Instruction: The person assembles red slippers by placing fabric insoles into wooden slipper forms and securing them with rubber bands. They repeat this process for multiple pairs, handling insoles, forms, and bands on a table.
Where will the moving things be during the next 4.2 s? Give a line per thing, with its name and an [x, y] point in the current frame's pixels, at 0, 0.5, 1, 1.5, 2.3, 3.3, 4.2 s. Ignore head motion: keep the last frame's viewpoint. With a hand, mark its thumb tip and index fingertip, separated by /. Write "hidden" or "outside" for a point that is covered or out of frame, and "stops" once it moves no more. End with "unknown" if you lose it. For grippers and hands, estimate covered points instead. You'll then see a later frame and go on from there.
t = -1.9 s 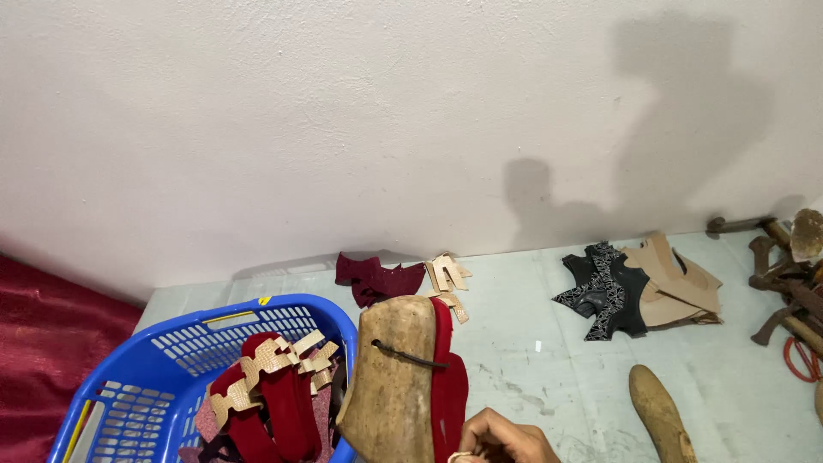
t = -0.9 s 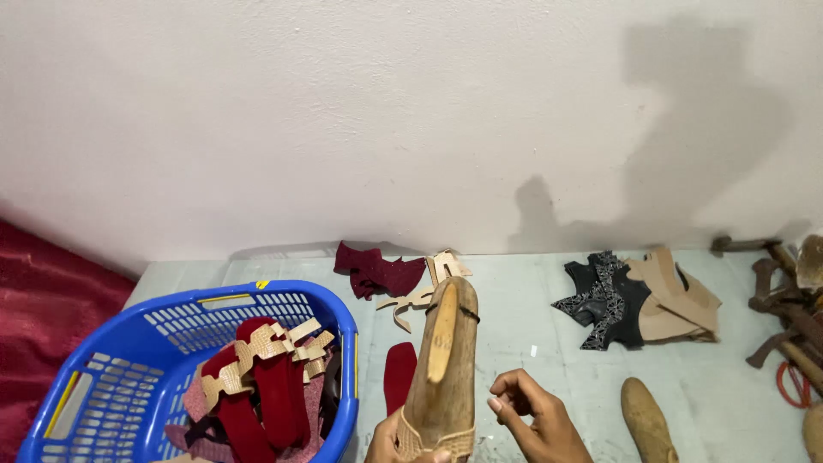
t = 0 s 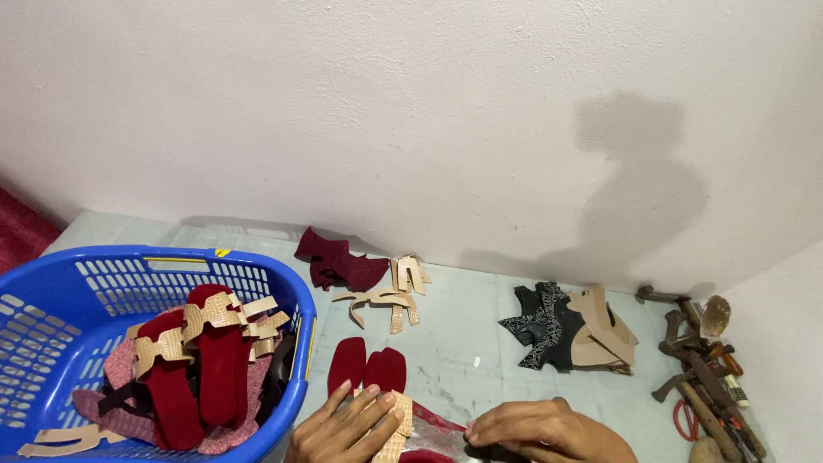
wooden shoe last: [435, 449] [430, 455] [418, 402] [404, 449] [431, 416] outside [548, 448]
red slipper with beige strap: [409, 430] [402, 430] [391, 377] [364, 448] [410, 373] [426, 383] [458, 443]
left hand: [385, 432]/[389, 415] [372, 435]/[382, 406] [338, 419]/[351, 374] unknown
right hand: [507, 436]/[476, 440] outside [519, 407]/[515, 400] [422, 449]/[402, 400] [430, 458]/[440, 404] outside outside

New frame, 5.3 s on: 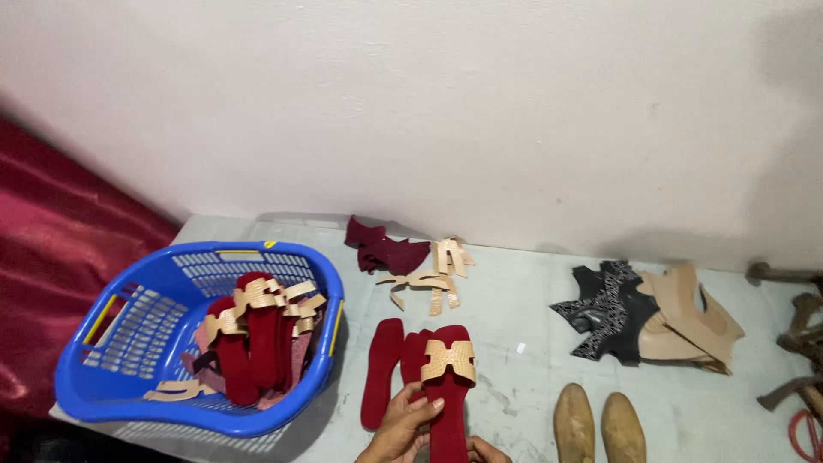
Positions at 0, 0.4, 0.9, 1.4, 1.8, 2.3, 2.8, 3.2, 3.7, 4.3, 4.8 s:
red slipper with beige strap: [447, 392] [366, 366] [238, 340] [224, 338] stops
red fabric insole: [415, 360] [415, 360] [415, 360] [415, 360] [415, 360] [415, 360] [415, 360] [415, 360] [416, 378] [414, 385] [429, 405]
left hand: [439, 401]/[431, 385] [306, 431]/[316, 414] [164, 399]/[172, 379] [143, 372]/[174, 379] [145, 375]/[177, 381] [206, 417]/[224, 427] [327, 421]/[327, 429] [382, 402]/[379, 414] [409, 401]/[404, 405] [406, 388]/[403, 384] [423, 425]/[424, 421]
right hand: [466, 449]/[455, 444] [372, 424]/[366, 411] [208, 393]/[222, 371] [193, 375]/[203, 360] [190, 384]/[201, 359] [234, 388]/[246, 373] [377, 404]/[387, 405] [415, 410]/[417, 414] [415, 397]/[417, 394] [428, 406]/[430, 395] [450, 445]/[452, 440]

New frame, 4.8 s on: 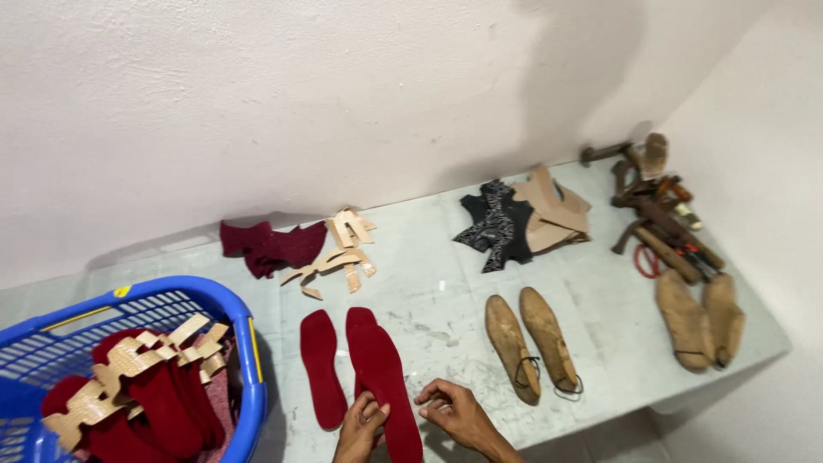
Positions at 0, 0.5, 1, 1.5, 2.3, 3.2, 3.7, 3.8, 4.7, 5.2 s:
wooden shoe last: [548, 340] [548, 340] [548, 335] [544, 334] [498, 318] [366, 329] [343, 328] [339, 333] [269, 357] [271, 356]
red fabric insole: [382, 382] [439, 398] [489, 364] [511, 342] [457, 320] [312, 314] [281, 312] [275, 319] [187, 299] [192, 300]
left hand: [388, 403]/[387, 399] [437, 422]/[440, 411] [492, 373]/[491, 369] [518, 346]/[515, 343] [461, 313]/[445, 305] [375, 389]/[314, 346] [343, 399]/[284, 347] [335, 404]/[279, 350] [252, 433]/[193, 367] [269, 415]/[196, 373]
right hand: [422, 409]/[422, 403] [503, 420]/[507, 418] [566, 357]/[585, 339] [560, 352]/[588, 323] [522, 360]/[528, 315] [388, 378]/[396, 331] [364, 371]/[374, 331] [361, 377]/[372, 333] [297, 434]/[328, 362] [293, 443]/[327, 366]

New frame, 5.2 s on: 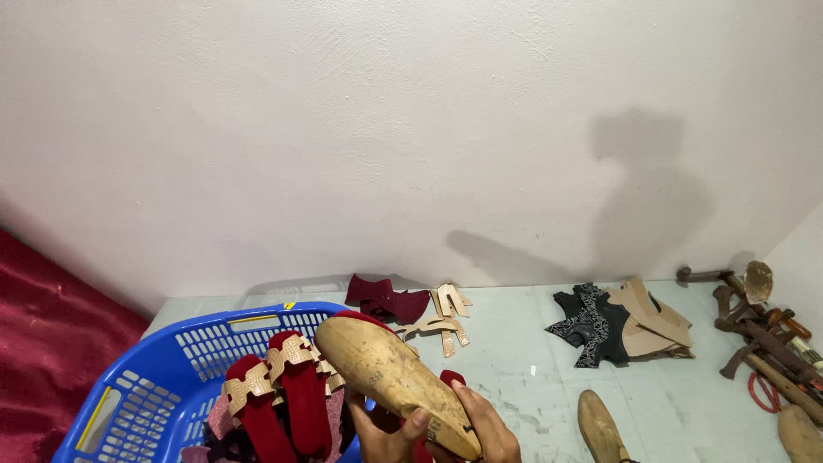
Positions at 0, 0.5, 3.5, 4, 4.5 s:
wooden shoe last: [396, 383] [367, 395] hidden hidden [443, 402]
red fabric insole: [365, 319] [335, 332] hidden hidden [457, 374]
beige H-shaped strap: [430, 327] [430, 327] [430, 327] [417, 324] [486, 332]
left hand: [418, 407]/[361, 371] [377, 430]/[336, 370] unknown
right hand: [428, 438]/[460, 384] [463, 458]/[471, 453] [431, 327]/[430, 320] [429, 313]/[427, 305] [486, 330]/[491, 333]

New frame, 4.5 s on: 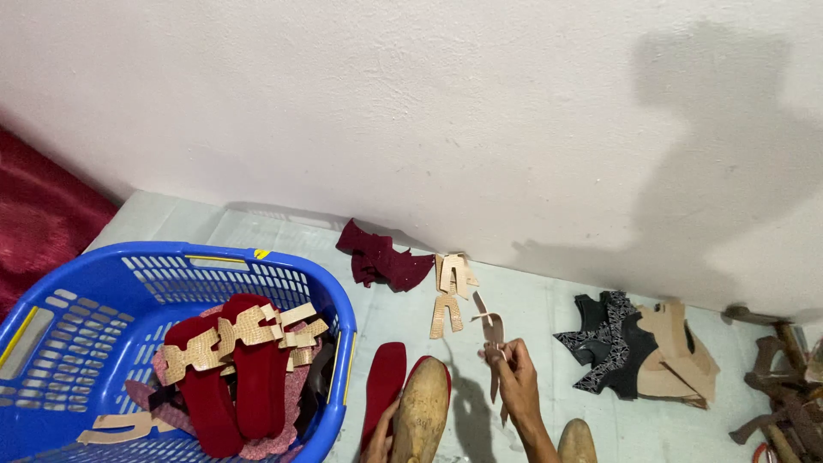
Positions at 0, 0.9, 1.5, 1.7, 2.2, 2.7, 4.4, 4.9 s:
wooden shoe last: [422, 412] [454, 459] outside outside outside outside outside outside
red fabric insole: [446, 382] [472, 378] [492, 387] [509, 407] [521, 423] [522, 423] outside outside
beige H-shaped strap: [492, 341] [473, 417] [485, 433] [488, 445] [491, 452] [495, 455] outside outside
left hand: [412, 448]/[397, 400] [408, 446]/[435, 452] outside outside outside/[453, 462] outside outside outside
right hand: [497, 354]/[503, 360] outside/[498, 451] outside/[546, 418] outside/[532, 428] outside outside unknown

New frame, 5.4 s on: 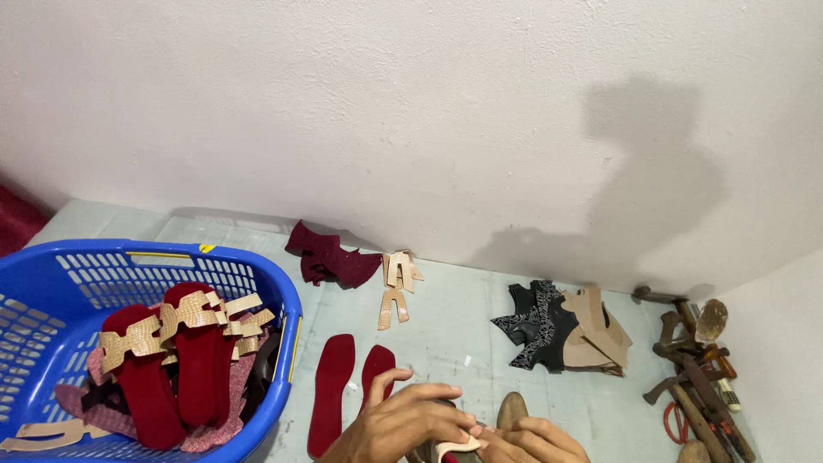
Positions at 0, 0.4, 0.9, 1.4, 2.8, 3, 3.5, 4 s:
wooden shoe last: [435, 454] outside outside outside outside outside outside outside
red fabric insole: [450, 450] [433, 456] outside outside outside outside outside outside
beige H-shaped strap: [457, 446] [443, 461] outside outside outside outside outside outside
left hand: [440, 458]/[462, 434] outside/[443, 445] outside outside outside outside outside outside
right hand: [492, 433]/[489, 432] [479, 457]/[473, 446] outside outside outside outside outside outside

